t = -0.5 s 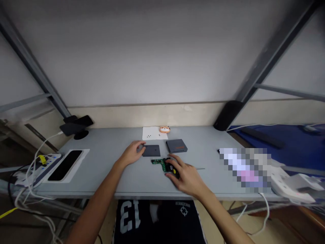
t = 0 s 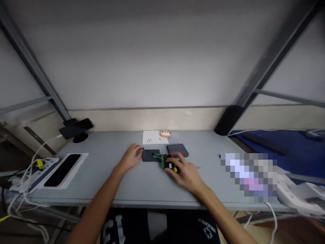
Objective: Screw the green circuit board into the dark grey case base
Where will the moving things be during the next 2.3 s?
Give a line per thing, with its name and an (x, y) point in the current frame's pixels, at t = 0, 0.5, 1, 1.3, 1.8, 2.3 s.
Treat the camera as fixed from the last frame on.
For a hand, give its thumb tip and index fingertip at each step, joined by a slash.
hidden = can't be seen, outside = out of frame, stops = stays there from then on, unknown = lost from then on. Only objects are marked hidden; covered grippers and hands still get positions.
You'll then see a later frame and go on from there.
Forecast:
green circuit board: (162, 159) (155, 155) (155, 157) stops
black and yellow screwdriver: (177, 169) (166, 162) (165, 164) (166, 164) (183, 147) (176, 141)
left hand: (142, 151)/(145, 150) (144, 153)/(148, 150) (145, 154)/(149, 152) (145, 154)/(149, 152) (144, 150)/(148, 148) (164, 165)/(167, 151)
right hand: (167, 168)/(166, 161) (158, 162)/(158, 156) (159, 163)/(157, 157) (159, 164)/(158, 158) (179, 141)/(175, 141) (175, 136)/(173, 140)

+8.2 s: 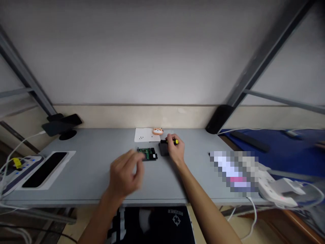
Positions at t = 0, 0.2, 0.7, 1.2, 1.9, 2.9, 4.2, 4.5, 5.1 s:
black and yellow screwdriver: (170, 142) (170, 141) (170, 143) (173, 143) (173, 143) (169, 143) (162, 139) (162, 142) (165, 143)
left hand: (144, 156)/(145, 150) (152, 156)/(152, 144) (152, 160)/(152, 147) (152, 163)/(152, 151) (153, 164)/(152, 154) (147, 150)/(148, 151) (146, 152)/(147, 154) stops
right hand: (169, 135)/(166, 141) (171, 134)/(168, 141) (174, 134)/(169, 141) (179, 135)/(173, 141) (180, 135)/(173, 141) (174, 134)/(168, 141) (164, 130)/(163, 136) (168, 132)/(164, 139) (173, 134)/(168, 140)

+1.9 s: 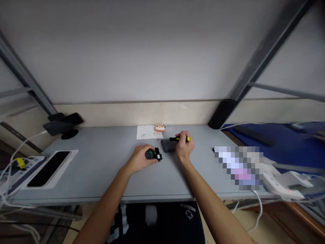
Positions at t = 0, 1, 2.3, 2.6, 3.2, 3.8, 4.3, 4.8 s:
black and yellow screwdriver: (177, 139) (172, 140) (166, 135) (166, 138) stops
left hand: (156, 161)/(155, 151) (150, 147)/(151, 148) (150, 149)/(151, 151) (150, 150)/(151, 152) (151, 151)/(152, 153) (151, 150)/(153, 152) (154, 152)/(154, 147) (157, 162)/(156, 150)
right hand: (184, 131)/(177, 137) (177, 131)/(172, 138) (168, 126)/(166, 132) (171, 128)/(167, 136) (177, 130)/(172, 136) (173, 128)/(170, 134) (172, 127)/(166, 131) (174, 129)/(170, 134)

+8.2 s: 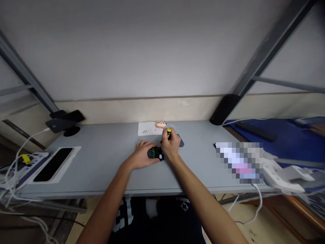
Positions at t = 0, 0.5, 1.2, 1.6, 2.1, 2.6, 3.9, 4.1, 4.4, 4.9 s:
right hand: (164, 131)/(164, 135) (164, 129)/(162, 134) (162, 132)/(162, 137) (162, 133)/(159, 136) (162, 130)/(161, 134) (164, 125)/(162, 130) (165, 125)/(166, 127) (169, 122)/(165, 124) (163, 127)/(167, 128) (166, 126)/(165, 126)

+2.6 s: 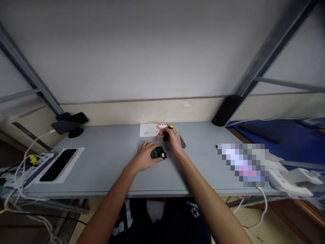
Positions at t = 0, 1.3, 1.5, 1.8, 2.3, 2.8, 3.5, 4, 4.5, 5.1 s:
right hand: (165, 127)/(163, 131) (166, 126)/(168, 129) (170, 123)/(166, 125) (164, 128)/(168, 130) (167, 127)/(166, 128) (169, 124)/(165, 126) (168, 126)/(165, 128) (167, 127)/(164, 128) (173, 123)/(166, 129) (169, 125)/(169, 131)

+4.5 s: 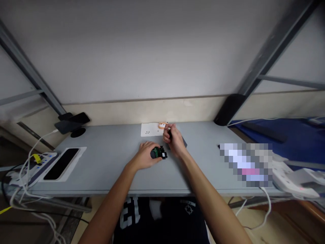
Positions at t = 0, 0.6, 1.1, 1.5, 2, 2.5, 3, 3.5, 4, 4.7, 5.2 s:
right hand: (174, 123)/(166, 129) (170, 125)/(170, 131) (170, 126)/(169, 129) (175, 123)/(166, 124) (170, 125)/(172, 131) (170, 126)/(169, 130) (169, 126)/(169, 127) (173, 124)/(169, 124) (172, 124)/(168, 125) (172, 125)/(173, 131) (166, 127)/(169, 133)

